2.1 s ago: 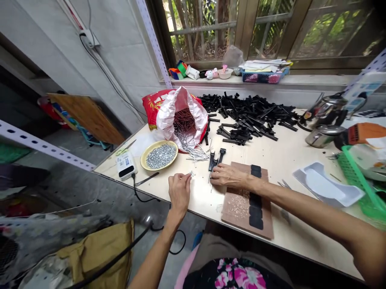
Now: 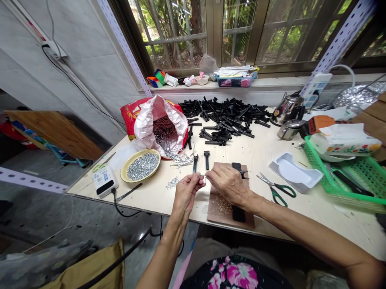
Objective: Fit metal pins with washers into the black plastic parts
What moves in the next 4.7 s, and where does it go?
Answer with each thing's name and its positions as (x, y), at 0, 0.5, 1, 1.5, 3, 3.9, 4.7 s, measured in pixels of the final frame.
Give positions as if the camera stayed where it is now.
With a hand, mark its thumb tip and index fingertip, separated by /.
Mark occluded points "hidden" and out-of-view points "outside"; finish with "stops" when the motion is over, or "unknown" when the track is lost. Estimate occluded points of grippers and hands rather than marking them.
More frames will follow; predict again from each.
black plastic part with metal pin: (206, 176) (210, 177) (242, 166) (238, 209) hidden hidden hidden
black plastic part with metal pin: (207, 160) (207, 160) (207, 160) (207, 160) (207, 160) (197, 161) (198, 175)
left hand: (200, 175)/(200, 175) (205, 176)/(205, 176) (221, 185)/(216, 176) (222, 185)/(219, 176) (205, 188)/(206, 181) (177, 175)/(178, 177) (191, 176)/(192, 173)
right hand: (210, 175)/(210, 178) (213, 178)/(213, 180) (245, 169)/(244, 172) (244, 186)/(242, 189) (244, 190)/(238, 190) (198, 166)/(190, 162) (202, 177)/(197, 176)

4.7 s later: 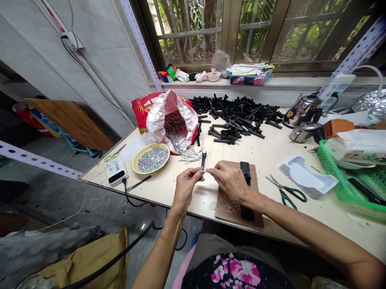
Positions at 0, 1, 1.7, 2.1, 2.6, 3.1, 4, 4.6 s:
black plastic part with metal pin: (207, 171) (217, 176) (254, 164) (253, 176) (250, 191) hidden hidden hidden
left hand: (203, 171)/(202, 169) (213, 174)/(212, 174) (231, 184)/(225, 173) (227, 184)/(224, 172) (228, 183)/(226, 172) (228, 186)/(227, 175) (185, 172)/(187, 173) (197, 166)/(194, 166)
right hand: (214, 173)/(208, 171) (219, 177)/(219, 179) (257, 169)/(254, 171) (258, 181)/(253, 183) (257, 193)/(254, 196) outside (202, 164)/(199, 167) (207, 169)/(201, 167)

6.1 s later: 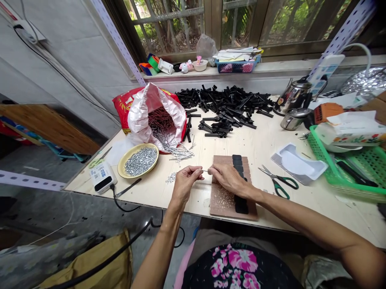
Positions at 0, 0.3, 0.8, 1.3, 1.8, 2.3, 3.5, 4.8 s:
black plastic part with metal pin: (208, 171) (212, 172) (243, 160) (246, 158) (242, 179) hidden hidden hidden
left hand: (202, 170)/(202, 169) (208, 170)/(208, 169) (219, 171)/(214, 162) (221, 174)/(216, 164) (223, 173)/(219, 164) (225, 167)/(220, 156) (206, 139)/(207, 142) (206, 140)/(202, 141)
right hand: (209, 171)/(213, 176) (215, 172)/(214, 176) (246, 158)/(245, 160) (251, 172)/(248, 177) (250, 178)/(247, 183) unknown

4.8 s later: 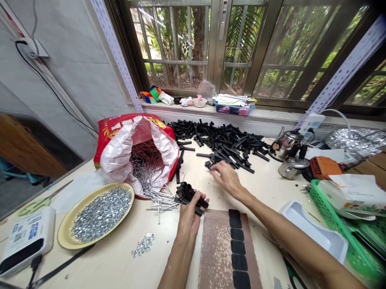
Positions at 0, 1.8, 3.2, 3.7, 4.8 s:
bunch of black plastic parts: (189, 197) hidden (118, 271) (127, 266) (157, 250)
right hand: (212, 178)/(210, 174) (159, 253)/(160, 239) (169, 213)/(168, 208) (175, 210)/(175, 210) (158, 241)/(149, 219)

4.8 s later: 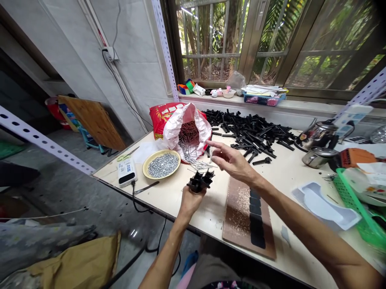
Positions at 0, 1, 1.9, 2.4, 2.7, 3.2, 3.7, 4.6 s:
bunch of black plastic parts: (200, 181) (192, 180) (204, 181) (205, 176) (207, 170) (215, 162) (207, 169) (211, 170)
left hand: (206, 188)/(205, 184) (203, 185)/(197, 180) (213, 191)/(211, 189) (212, 185)/(210, 184) (217, 174)/(214, 172) (212, 164)/(211, 170) (213, 173)/(211, 167) (209, 180)/(211, 176)
right hand: (212, 160)/(207, 150) (207, 170)/(206, 174) (205, 160)/(202, 155) (210, 160)/(206, 156) (213, 168)/(212, 174) (213, 165)/(211, 161) (212, 161)/(204, 166) (214, 156)/(216, 156)

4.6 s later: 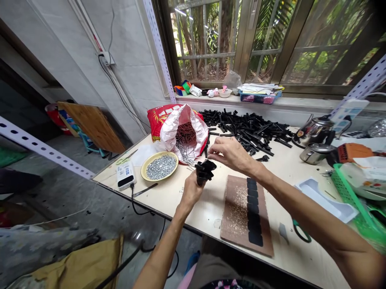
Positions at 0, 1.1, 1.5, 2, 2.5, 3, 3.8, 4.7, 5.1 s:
bunch of black plastic parts: (204, 171) (206, 172) (207, 179) (218, 188) stops
black plastic part with metal pin: hidden hidden hidden hidden hidden (214, 182) (208, 182) (218, 186) (255, 183)
left hand: (206, 180)/(207, 176) (212, 170)/(209, 174) (211, 170)/(209, 173) (199, 163)/(209, 173) (194, 185)/(194, 189) (198, 180)/(198, 181) (204, 182)/(202, 184) (216, 185)/(214, 188) (239, 195)/(235, 188)
right hand: (208, 156)/(211, 156) (206, 171)/(204, 171) (217, 180)/(209, 175) (218, 182)/(211, 182) (225, 179)/(219, 174) (217, 185)/(212, 180) (211, 185)/(207, 183) (222, 187)/(220, 188) (258, 183)/(257, 184)

